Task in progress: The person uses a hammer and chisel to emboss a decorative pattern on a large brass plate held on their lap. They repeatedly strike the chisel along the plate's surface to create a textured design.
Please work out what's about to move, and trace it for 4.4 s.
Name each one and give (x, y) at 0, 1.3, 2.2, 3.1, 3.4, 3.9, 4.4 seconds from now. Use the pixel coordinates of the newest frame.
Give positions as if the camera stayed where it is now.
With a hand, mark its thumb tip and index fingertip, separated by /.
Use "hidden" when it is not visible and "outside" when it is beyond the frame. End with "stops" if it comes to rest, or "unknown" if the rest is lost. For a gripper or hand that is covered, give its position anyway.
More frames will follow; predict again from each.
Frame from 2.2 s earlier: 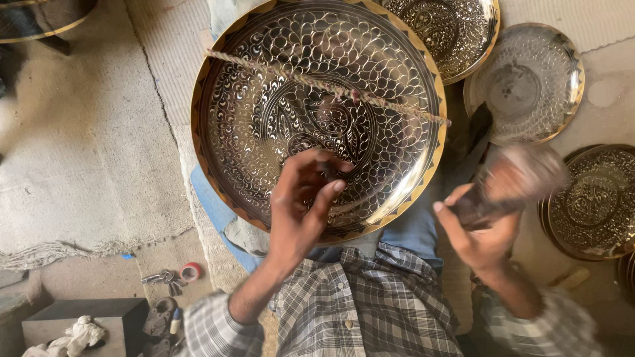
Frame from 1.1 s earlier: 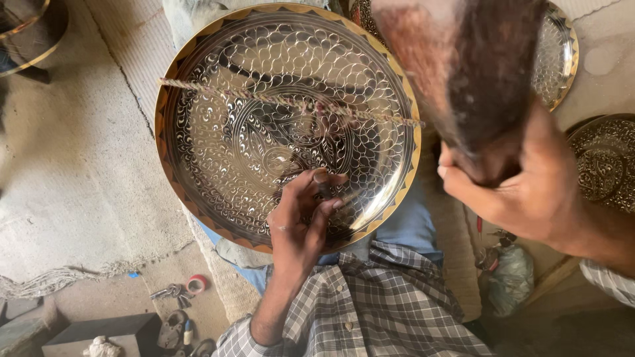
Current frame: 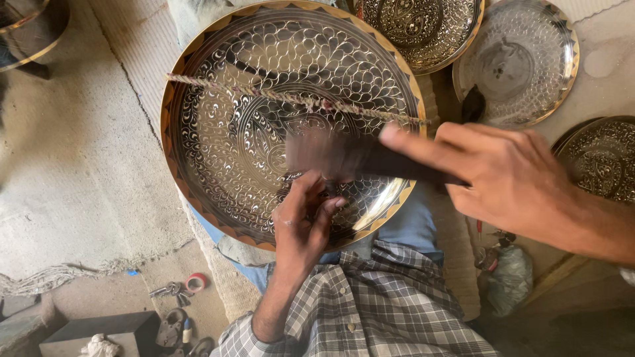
dark wooden mallet: (375, 159) (393, 120) (378, 154) (373, 136) (376, 144) (375, 159) (385, 125)
right hand: (446, 172)/(398, 135) (455, 168)/(430, 104) (455, 175)/(406, 140) (448, 160)/(401, 114) (439, 166)/(404, 115) (467, 160)/(400, 132) (458, 165)/(412, 103)

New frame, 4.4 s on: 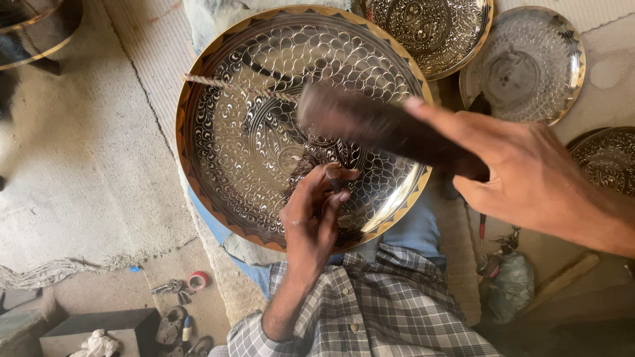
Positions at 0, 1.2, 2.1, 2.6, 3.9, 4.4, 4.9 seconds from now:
dark wooden mallet: (392, 129) (557, 110) (405, 156) (401, 169) (443, 99) (412, 155) (504, 237)
small metal chisel: (333, 179) (335, 189) (338, 188) (340, 193) (335, 190) (309, 195) (384, 210)
left hand: (340, 195)/(332, 170) (341, 209)/(337, 175) (344, 211)/(336, 177) (345, 211)/(342, 180) (342, 210)/(337, 178) (325, 206)/(310, 174) (376, 227)/(401, 195)
right hand: (463, 169)/(419, 107) (479, 190)/(553, 112) (469, 195)/(425, 127) (466, 191)/(417, 153) (456, 177)/(474, 94) (461, 198)/(444, 131) (446, 251)/(482, 224)

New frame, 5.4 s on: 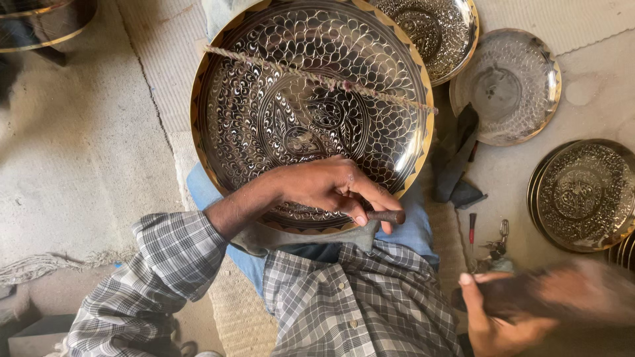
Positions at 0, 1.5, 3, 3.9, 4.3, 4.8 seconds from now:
dark wooden mallet: (541, 296) (486, 217) (489, 249) (491, 203) (496, 186) (440, 194)
small metal chisel: (384, 215) (388, 206) (384, 178) (384, 188) (386, 189) (380, 191)
left hand: (365, 224)/(400, 208) (373, 216)/(407, 198) (372, 197)/(395, 169) (369, 208)/(390, 187) (373, 208)/(395, 183) (363, 197)/(388, 184)
right hand: (470, 277)/(515, 267) (468, 253)/(489, 217) (434, 243)/(451, 236) (464, 236)/(499, 201) (464, 228)/(503, 178) (470, 221)/(486, 172)

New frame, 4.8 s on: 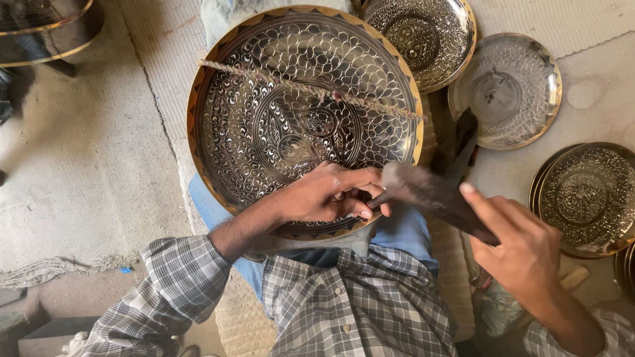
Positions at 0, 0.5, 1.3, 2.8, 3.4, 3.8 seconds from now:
dark wooden mallet: (440, 201) (485, 183) (495, 186) (557, 175) (445, 168) (440, 169)
small metal chisel: (379, 199) (385, 196) (386, 201) (382, 186) stops
left hand: (362, 205)/(387, 192) (371, 209)/(394, 187) (371, 213)/(397, 192) (377, 206)/(392, 174) stops
right hand: (470, 229)/(485, 181) (471, 225)/(489, 177) (471, 227)/(485, 183) (475, 214)/(524, 177) (461, 205)/(472, 152) (463, 207)/(465, 149)

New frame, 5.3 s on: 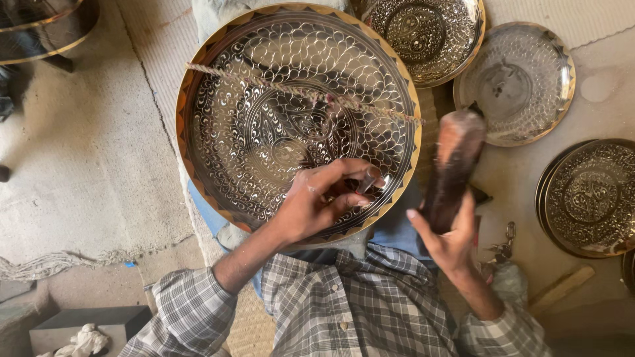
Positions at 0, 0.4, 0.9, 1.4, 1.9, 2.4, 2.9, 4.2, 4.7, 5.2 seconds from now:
dark wooden mallet: (453, 171) (445, 165) (456, 134) (407, 166) (444, 129) (415, 167) (478, 169) (400, 135) (405, 140) (414, 129)
small metal chisel: (367, 181) (371, 186) (367, 178) (366, 182) (370, 178) (370, 183) (347, 167) (355, 168) (357, 168) (360, 167)
left hand: (365, 199)/(375, 171) (361, 201)/(378, 171) (358, 196)/(370, 166) (357, 197)/(366, 175) (362, 195)/(374, 164) (362, 199)/(374, 168) (353, 188)/(352, 160) (354, 187)/(355, 159) (357, 188)/(357, 156) (358, 186)/(360, 156)
right hand: (415, 215)/(448, 181) (459, 205)/(473, 167) (451, 197)/(470, 122) (453, 190)/(430, 143) (452, 194)/(463, 113) (463, 195)/(440, 147) (423, 202)/(454, 174) (444, 175)/(442, 114) (453, 174)/(432, 123) (452, 177)/(441, 116)

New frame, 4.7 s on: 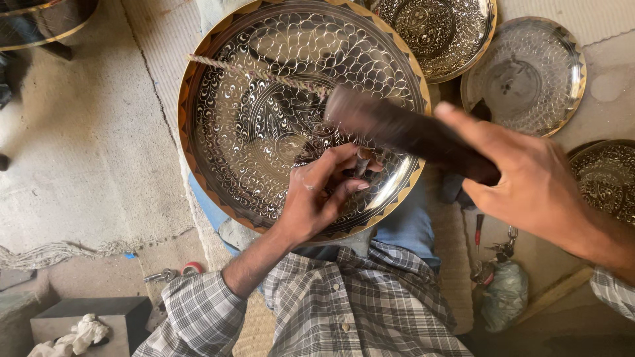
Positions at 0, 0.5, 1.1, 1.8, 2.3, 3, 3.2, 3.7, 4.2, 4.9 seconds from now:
dark wooden mallet: (412, 134) (422, 122) (442, 115) (390, 132) (400, 112) (400, 134) (403, 132) (436, 100) (468, 144) (490, 238)
small metal chisel: (362, 163) (365, 161) (341, 156) (350, 163) (343, 158) (347, 159) (350, 159) (355, 156) (338, 147) (397, 199)
left hand: (362, 184)/(362, 150) (363, 181)/(366, 150) (348, 172)/(345, 152) (353, 178)/(348, 152) (350, 174)/(344, 148) (353, 172)/(351, 144) (352, 174)/(352, 144) (355, 170)/(355, 144) (345, 163)/(346, 135) (380, 205)/(416, 195)
right hand: (461, 169)/(442, 116) (460, 173)/(452, 109) (457, 174)/(470, 102) (451, 160)/(444, 106) (454, 158)/(432, 98) (465, 156)/(430, 107) (461, 157)/(428, 107) (463, 163)/(438, 102) (456, 192)/(479, 145) (430, 257)/(462, 248)

